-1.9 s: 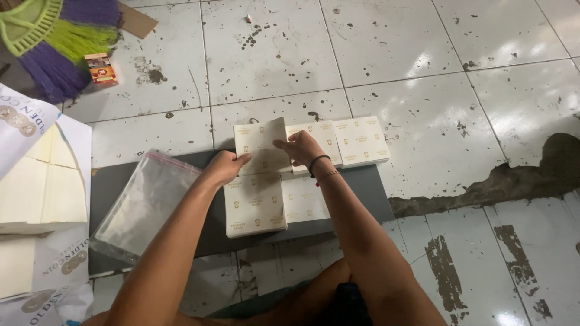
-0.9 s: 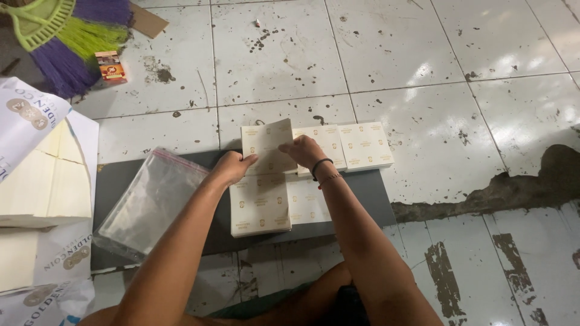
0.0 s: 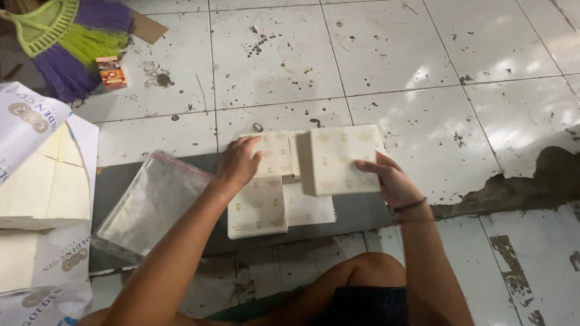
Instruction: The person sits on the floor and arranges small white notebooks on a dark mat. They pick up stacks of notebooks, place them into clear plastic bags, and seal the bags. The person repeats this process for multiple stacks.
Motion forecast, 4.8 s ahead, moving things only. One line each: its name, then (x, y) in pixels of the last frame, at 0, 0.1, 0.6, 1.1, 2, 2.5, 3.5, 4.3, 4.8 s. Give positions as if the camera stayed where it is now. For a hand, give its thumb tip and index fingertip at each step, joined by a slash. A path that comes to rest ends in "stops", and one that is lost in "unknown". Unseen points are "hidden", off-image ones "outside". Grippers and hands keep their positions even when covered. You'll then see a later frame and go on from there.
stack of white gold-printed paper: (343, 160) (363, 185) (364, 199) (370, 199) (370, 199) (363, 200) (381, 203) (377, 203) (373, 194)
left hand: (261, 153)/(260, 139) (276, 163)/(281, 150) (281, 165)/(293, 159) (257, 152)/(245, 145) (256, 155)/(241, 142) (348, 206)/(328, 209) (377, 193)/(361, 188) (368, 207)/(350, 195) (358, 191)/(340, 195)
right hand: (351, 161)/(351, 156) (372, 186)/(371, 179) (373, 198)/(377, 194) (316, 156)/(309, 143) (300, 170)/(292, 156) (388, 193)/(388, 192) (400, 216)/(398, 195) (384, 212)/(386, 192) (384, 192)/(383, 199)

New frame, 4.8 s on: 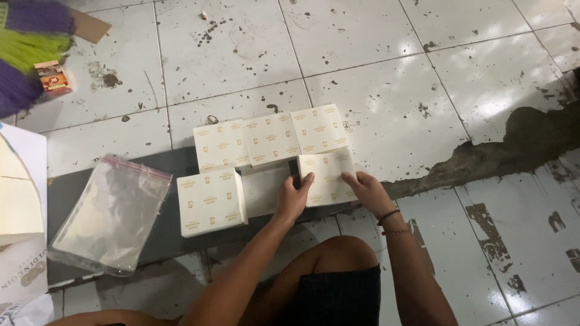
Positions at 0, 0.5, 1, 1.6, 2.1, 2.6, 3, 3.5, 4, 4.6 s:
left hand: (314, 175)/(302, 181) (317, 187)/(297, 172) (328, 172)/(317, 146) (327, 173)/(317, 149) (341, 194)/(330, 161) (337, 202)/(337, 176) (348, 204)/(332, 168) (340, 190)/(317, 157) (341, 202)/(320, 162) (341, 206)/(321, 165)
right hand: (344, 173)/(347, 181) (342, 170)/(351, 162) (341, 175)/(351, 158) (342, 170)/(345, 151) (336, 152)/(332, 135) (308, 117)/(305, 111) (308, 118)/(306, 111) (314, 126)/(306, 111) (321, 155)/(314, 143) (320, 155)/(313, 142)

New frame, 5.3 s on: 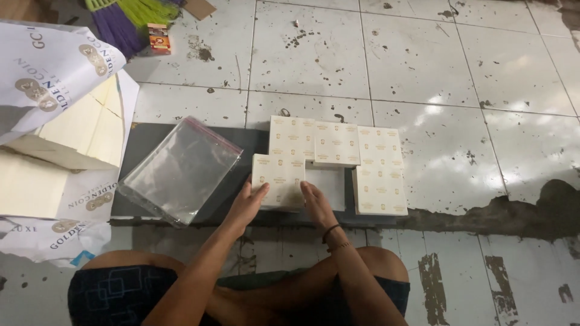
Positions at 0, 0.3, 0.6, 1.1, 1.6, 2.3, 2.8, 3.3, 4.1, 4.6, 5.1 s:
stack of white gold-printed paper: (278, 181) (279, 182) (278, 182) hidden hidden (287, 168) (287, 168) (287, 168) (287, 168) (292, 182) (287, 182)
stack of white gold-printed paper: hidden hidden hidden (276, 180) (274, 182) (283, 182) (284, 186) (285, 185) (335, 189) (330, 187) (336, 186)
left hand: (270, 182)/(253, 177) (270, 185)/(255, 180) (267, 186)/(253, 180) (266, 185)/(255, 173) (264, 167)/(248, 158) (284, 193)/(268, 168) (277, 197)/(269, 176) (271, 176)/(272, 175) (334, 179)/(313, 183) (281, 214)/(265, 175) (265, 210)/(271, 182)
right hand: (300, 179)/(302, 179) (292, 182)/(299, 181) (297, 198)/(301, 190) (289, 189)/(298, 188) (280, 188)/(287, 174) (289, 194)/(299, 175) (287, 195)/(301, 175) (295, 194)/(305, 162) (348, 196)/(342, 198) (342, 194)/(342, 207) (344, 199)/(350, 205)

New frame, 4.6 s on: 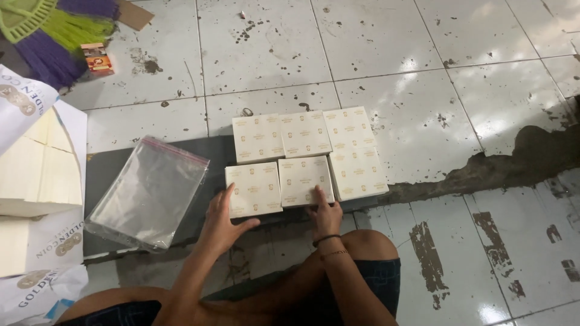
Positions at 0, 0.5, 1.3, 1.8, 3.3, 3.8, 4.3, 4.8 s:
left hand: (257, 220)/(233, 183) (242, 218)/(242, 189) (266, 223)/(253, 184) (258, 212)/(263, 180) (258, 211)/(264, 181) (276, 219)/(256, 178) (299, 212)/(298, 187) (297, 207)/(298, 185)
right hand: (316, 186)/(319, 199) (316, 192)/(326, 196) (296, 214)/(298, 196) (281, 201)/(284, 185) (280, 200)/(285, 186) (282, 184)/(283, 179) (334, 180)/(339, 173) (328, 184)/(330, 171)

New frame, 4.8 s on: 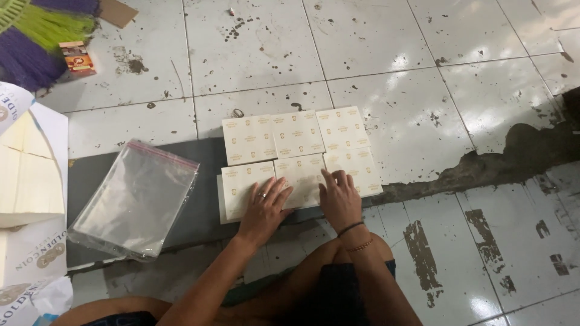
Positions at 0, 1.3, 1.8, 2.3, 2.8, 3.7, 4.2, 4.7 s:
left hand: (290, 211)/(291, 189) (296, 207)/(280, 173) (298, 215)/(282, 177) (257, 215)/(230, 178) (256, 214)/(230, 183) (264, 219)/(233, 182) (300, 209)/(296, 180) (302, 206)/(299, 182)
right hand: (322, 187)/(323, 174) (322, 176)/(320, 157) (320, 182)/(322, 163) (276, 191)/(272, 171) (273, 193)/(268, 175) (281, 178)/(289, 159) (311, 178)/(310, 164) (308, 180)/(308, 163)

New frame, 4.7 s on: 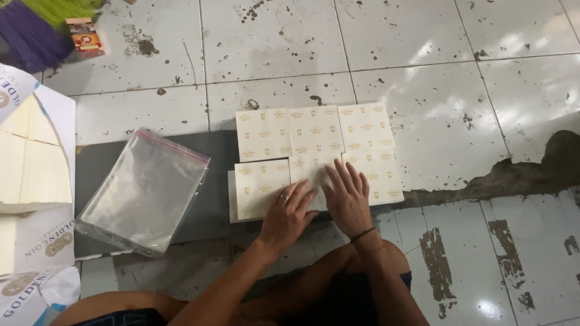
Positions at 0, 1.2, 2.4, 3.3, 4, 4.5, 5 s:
left hand: (315, 212)/(315, 188) (317, 215)/(311, 182) (215, 185)/(223, 197) (247, 180)/(239, 199) (241, 188)/(230, 193) (244, 179)/(215, 186) (255, 198)/(235, 185)
right hand: (325, 186)/(326, 168) (313, 185)/(316, 162) (283, 200)/(277, 184) (278, 210)/(272, 196) (273, 212)/(271, 196) (272, 211)/(272, 198) (271, 206)/(284, 176)

